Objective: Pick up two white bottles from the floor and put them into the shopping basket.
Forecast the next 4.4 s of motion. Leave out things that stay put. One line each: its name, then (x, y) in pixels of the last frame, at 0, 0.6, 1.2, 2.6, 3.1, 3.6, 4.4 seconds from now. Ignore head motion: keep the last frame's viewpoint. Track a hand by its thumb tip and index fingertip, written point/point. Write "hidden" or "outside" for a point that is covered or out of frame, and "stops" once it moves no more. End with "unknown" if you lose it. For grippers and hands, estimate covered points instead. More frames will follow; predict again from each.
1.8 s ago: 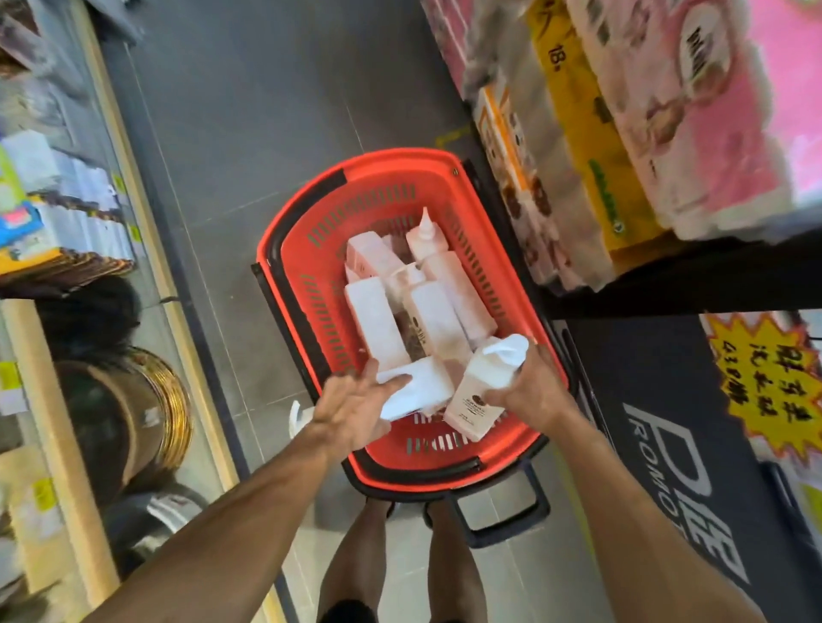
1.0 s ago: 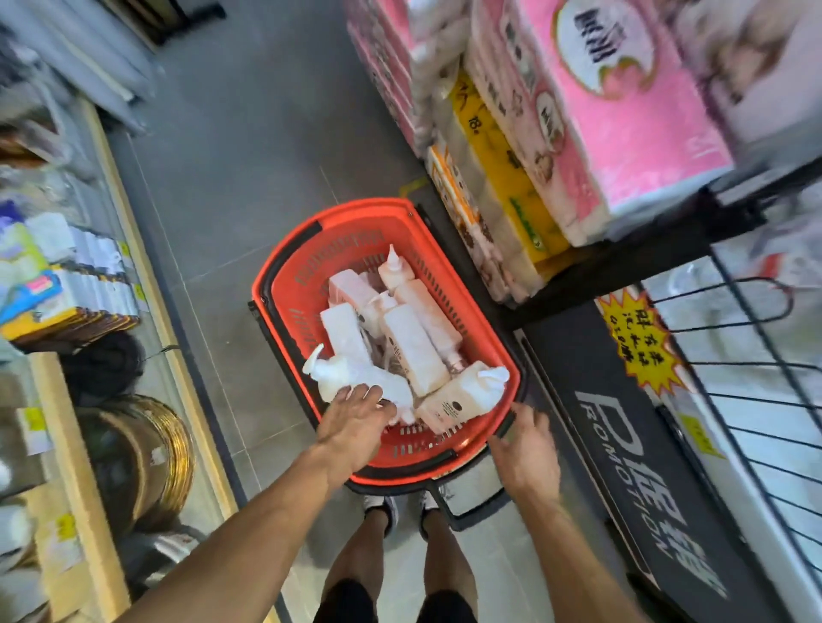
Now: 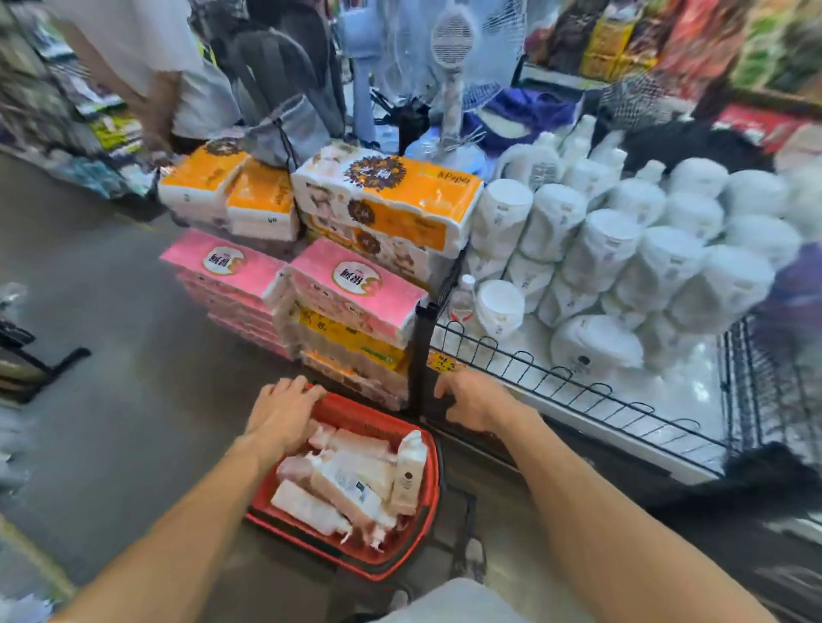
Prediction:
left hand: (318, 419)/(326, 390) (677, 406)/(699, 371) outside unknown
right hand: (452, 412)/(438, 393) (784, 483)/(769, 437) outside unknown

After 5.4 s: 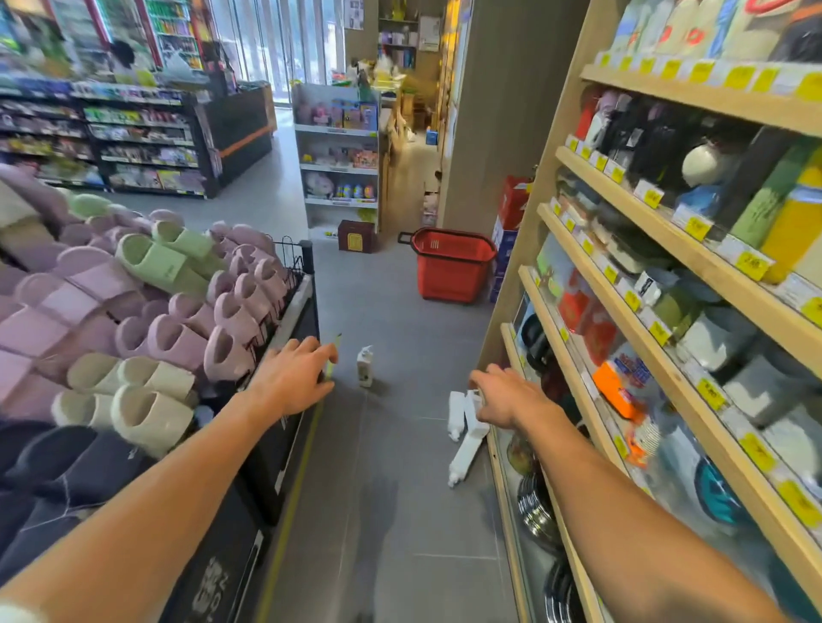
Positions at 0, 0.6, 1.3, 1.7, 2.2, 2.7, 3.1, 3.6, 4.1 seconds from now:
left hand: (334, 379)/(334, 355) (340, 319)/(342, 301) (386, 261)/(390, 247) (381, 258)/(383, 247) (383, 233)/(388, 225) (394, 230)/(398, 223) (388, 286)/(388, 281) (377, 339)/(375, 331) (382, 367)/(379, 359)
right hand: (482, 406)/(473, 381) (460, 349)/(455, 334) (472, 304)/(469, 293) (472, 280)/(467, 273) (463, 259)/(464, 252) (463, 262)/(463, 259) (443, 327)/(444, 326) (450, 382)/(457, 384) (465, 408)/(481, 406)

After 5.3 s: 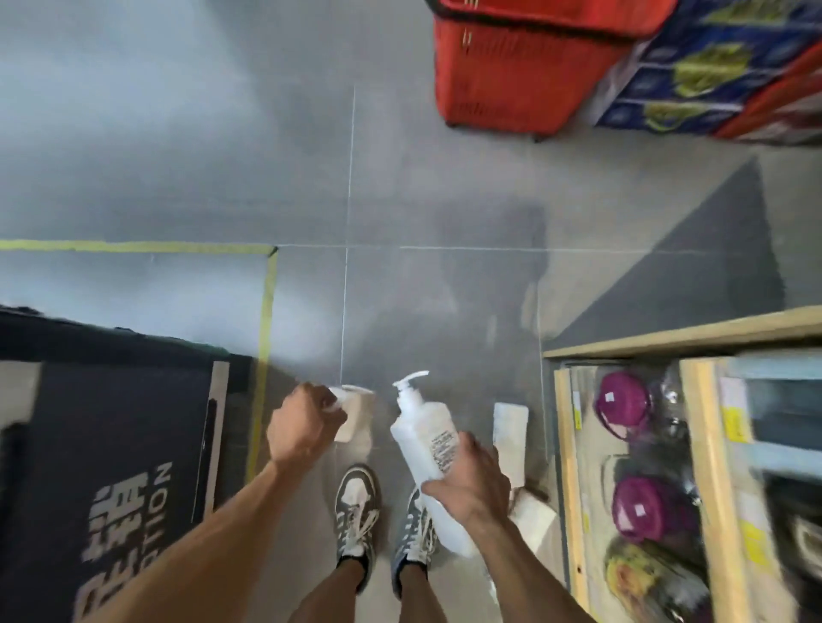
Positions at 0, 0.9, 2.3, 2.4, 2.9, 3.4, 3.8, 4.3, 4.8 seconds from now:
white pump bottle: (349, 414) outside hidden hidden hidden hidden hidden hidden hidden
white pump bottle: (434, 465) outside hidden hidden hidden hidden hidden hidden hidden

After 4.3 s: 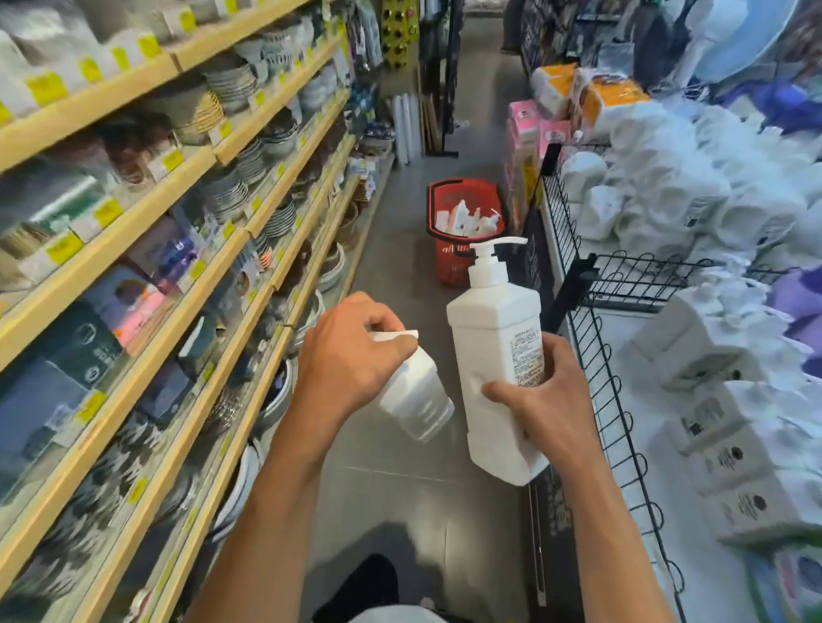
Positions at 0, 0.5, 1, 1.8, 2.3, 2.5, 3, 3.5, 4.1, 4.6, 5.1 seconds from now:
white pump bottle: (414, 389) (411, 267) (400, 170) (403, 99) (381, 89) (376, 76) (400, 57) (415, 49) (439, 56) (465, 93) (473, 148)
white pump bottle: (500, 376) (479, 262) (453, 181) (444, 112) (418, 97) (414, 92) (432, 73) (442, 68) (451, 84) (473, 109) (476, 166)
left hand: (414, 334)/(401, 345) (421, 215)/(412, 226) (409, 142)/(403, 141) (404, 82)/(400, 84) (383, 78)/(381, 74) (380, 65)/(377, 62) (404, 44)/(401, 46) (421, 39)/(421, 43) (444, 52)/(444, 54) (464, 94)/(467, 88) (469, 150)/(472, 145)
right hand: (486, 391)/(525, 341) (465, 269)/(501, 237) (441, 189)/(472, 160) (435, 119)/(454, 96) (412, 103)/(425, 85) (408, 96)/(422, 82) (427, 78)/(439, 62) (437, 70)/(453, 63) (445, 84)/(462, 82) (466, 109)/(482, 109) (468, 164)/(484, 169)

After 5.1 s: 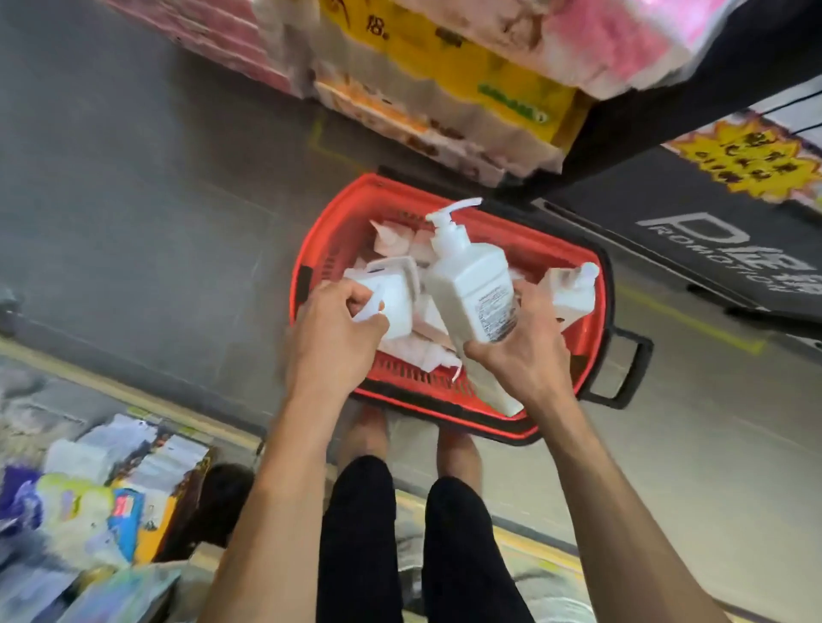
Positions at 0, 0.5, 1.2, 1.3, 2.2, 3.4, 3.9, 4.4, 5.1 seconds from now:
white pump bottle: (388, 299) (379, 279) (376, 265) (381, 262) hidden hidden hidden hidden hidden
white pump bottle: (478, 315) (453, 276) (448, 276) (450, 264) hidden hidden hidden hidden hidden
left hand: (383, 319)/(379, 306) (375, 284)/(378, 273) (371, 274)/(369, 254) (378, 270)/(376, 247) outside unknown
right hand: (464, 345)/(503, 289) (451, 309)/(465, 259) (460, 306)/(461, 265) (464, 301)/(463, 261) (820, 614)/outside outside outside outside outside

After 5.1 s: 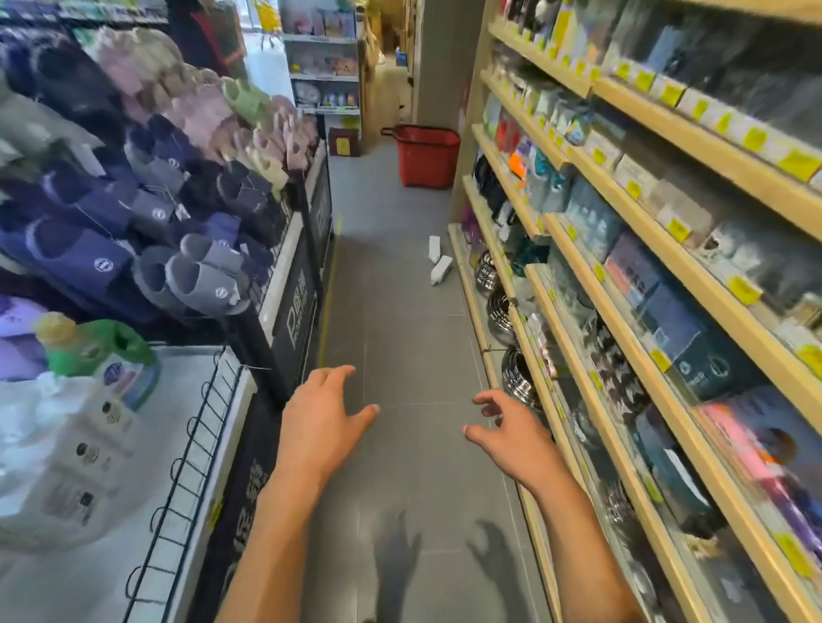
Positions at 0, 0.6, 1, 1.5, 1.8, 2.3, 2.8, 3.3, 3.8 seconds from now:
left hand: (374, 402)/(348, 363) (396, 279)/(383, 252) (405, 254)/(385, 232) (394, 190)/(369, 167) (407, 173)/(388, 154) (414, 145)/(400, 131) (415, 137)/(403, 124) (415, 118)/(406, 108) (429, 103)/(423, 93)
right hand: (462, 427)/(471, 402) (479, 317)/(484, 301) (468, 279)/(471, 270) (463, 213)/(469, 206) (461, 201)/(467, 195) (457, 162)/(461, 159) (451, 149)/(454, 148) (450, 128)/(455, 127) (462, 114)/(465, 114)

